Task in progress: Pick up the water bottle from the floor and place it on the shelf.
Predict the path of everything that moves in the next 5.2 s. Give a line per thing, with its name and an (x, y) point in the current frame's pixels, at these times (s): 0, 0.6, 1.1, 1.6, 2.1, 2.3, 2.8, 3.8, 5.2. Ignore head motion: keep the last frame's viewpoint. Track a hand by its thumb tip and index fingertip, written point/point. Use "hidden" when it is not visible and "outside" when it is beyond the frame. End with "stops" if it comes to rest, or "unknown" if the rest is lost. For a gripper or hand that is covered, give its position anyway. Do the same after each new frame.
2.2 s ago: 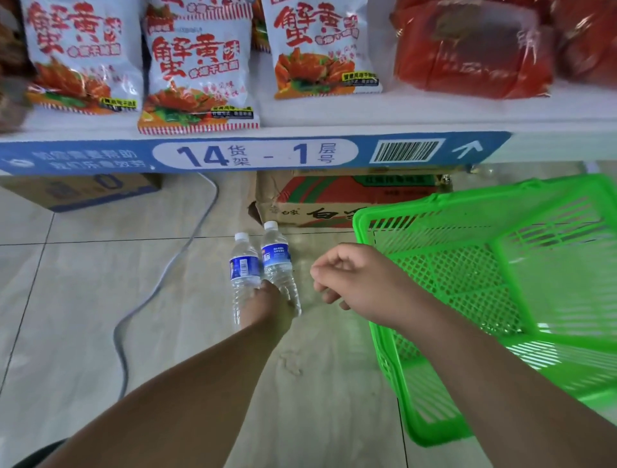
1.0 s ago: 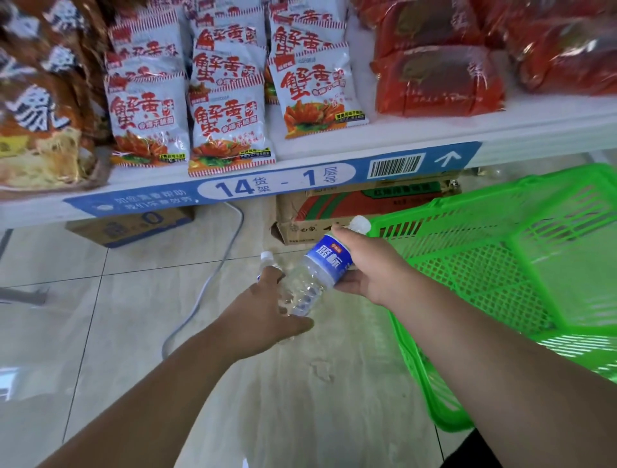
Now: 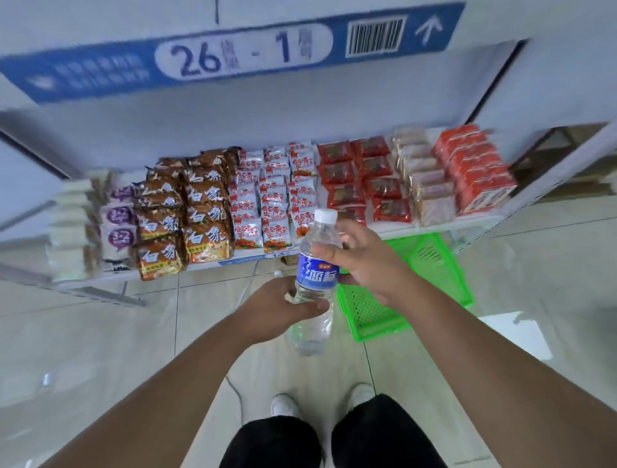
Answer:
clear water bottle with blue label: (315, 284) (387, 149) outside outside outside outside outside outside outside
left hand: (328, 302)/(324, 291) (434, 207)/(407, 175) outside outside outside outside outside outside (296, 255)/(301, 254)

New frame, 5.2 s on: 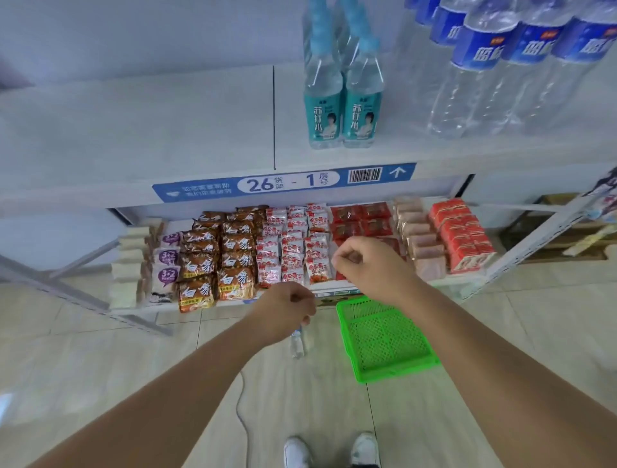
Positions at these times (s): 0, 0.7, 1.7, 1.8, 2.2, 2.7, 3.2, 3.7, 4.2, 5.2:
clear water bottle with blue label: (297, 340) (297, 340) (312, 341) (313, 341) (320, 341) (319, 342) (328, 350) (349, 335) (496, 238) outside
left hand: (311, 303)/(314, 302) (310, 345)/(313, 347) (303, 352)/(295, 354) (304, 353)/(300, 355) (302, 350)/(297, 348) (304, 353)/(301, 339) (328, 348)/(329, 346) (349, 324)/(340, 314) (401, 272)/(379, 251) outside/(602, 173)
right hand: (331, 257)/(334, 264) (324, 309)/(324, 311) (327, 327)/(327, 326) (327, 329)/(328, 328) (325, 325)/(327, 328) (318, 314)/(314, 325) (329, 322)/(324, 315) (343, 292)/(342, 285) (390, 197)/(386, 181) outside

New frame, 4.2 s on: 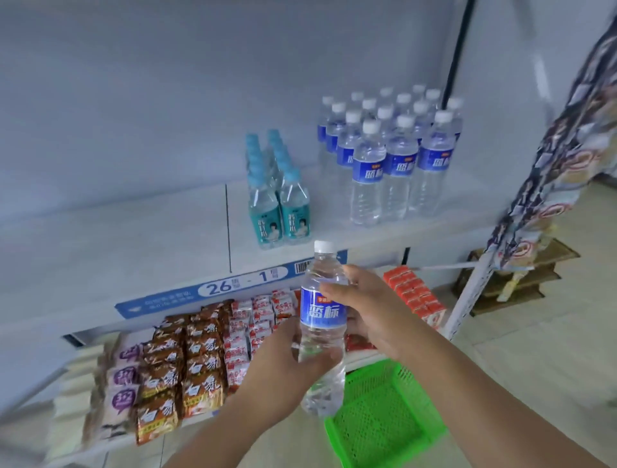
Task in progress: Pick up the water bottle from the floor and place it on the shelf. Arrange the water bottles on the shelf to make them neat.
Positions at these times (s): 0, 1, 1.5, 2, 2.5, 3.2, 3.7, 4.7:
clear water bottle with blue label: (323, 328) (463, 237) (494, 169) (466, 175) (458, 169) (460, 168) (461, 166) (478, 150)
left hand: (338, 349)/(321, 333) (485, 259)/(459, 247) (506, 184)/(482, 180) (475, 191)/(454, 181) (464, 187)/(438, 178) (434, 213)/(416, 211) (433, 201)/(412, 200) (387, 215)/(347, 206)
right hand: (315, 290)/(317, 275) (479, 188)/(455, 187) (501, 116)/(503, 113) (473, 132)/(471, 123) (469, 129)/(460, 121) (457, 208)/(471, 192) (445, 202)/(458, 190) (393, 213)/(402, 197)

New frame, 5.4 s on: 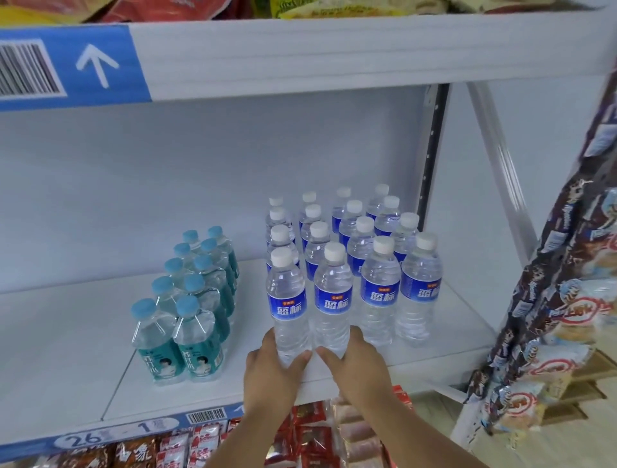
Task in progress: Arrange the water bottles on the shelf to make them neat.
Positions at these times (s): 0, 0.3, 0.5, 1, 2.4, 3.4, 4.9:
left hand: (306, 348)/(282, 326) (306, 349)/(282, 328) (298, 371)/(275, 330) (271, 219)/(286, 213) (327, 233)/(323, 226) (320, 232)/(323, 218) (328, 233)/(330, 220)
right hand: (319, 343)/(344, 326) (318, 343)/(344, 327) (320, 351)/(346, 330) (368, 265)/(373, 272) (353, 228)/(360, 224) (403, 234)/(403, 224) (411, 213)/(406, 223)

